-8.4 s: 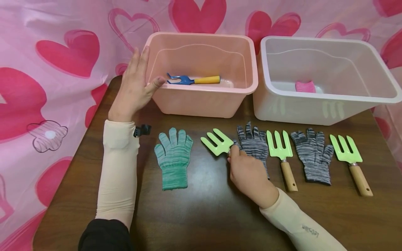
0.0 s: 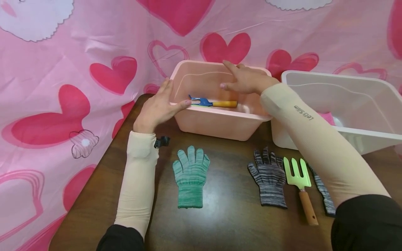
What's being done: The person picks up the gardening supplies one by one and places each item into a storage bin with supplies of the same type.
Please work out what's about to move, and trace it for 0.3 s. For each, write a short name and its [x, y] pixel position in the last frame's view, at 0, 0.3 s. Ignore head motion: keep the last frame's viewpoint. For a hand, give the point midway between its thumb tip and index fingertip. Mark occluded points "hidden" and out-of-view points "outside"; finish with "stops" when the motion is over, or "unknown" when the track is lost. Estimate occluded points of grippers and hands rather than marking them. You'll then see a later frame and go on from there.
right hand: [221, 72] [220, 64]

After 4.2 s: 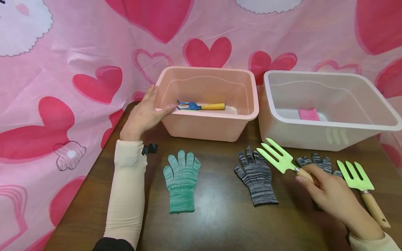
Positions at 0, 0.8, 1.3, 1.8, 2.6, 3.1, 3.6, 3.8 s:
green garden fork with wooden handle: [295, 169] [282, 163] [282, 154] [282, 136] [269, 114] [261, 104] [254, 99] [249, 95]
right hand: [301, 177] [288, 171] [289, 161] [289, 146] [274, 121] [266, 110] [258, 102] [254, 97]

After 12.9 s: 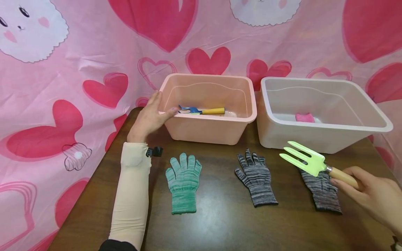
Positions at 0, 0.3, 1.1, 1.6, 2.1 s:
green garden fork with wooden handle: [327, 168] [319, 158] [297, 140] [282, 131] [266, 117]
right hand: [339, 178] [331, 169] [311, 152] [294, 141] [277, 124]

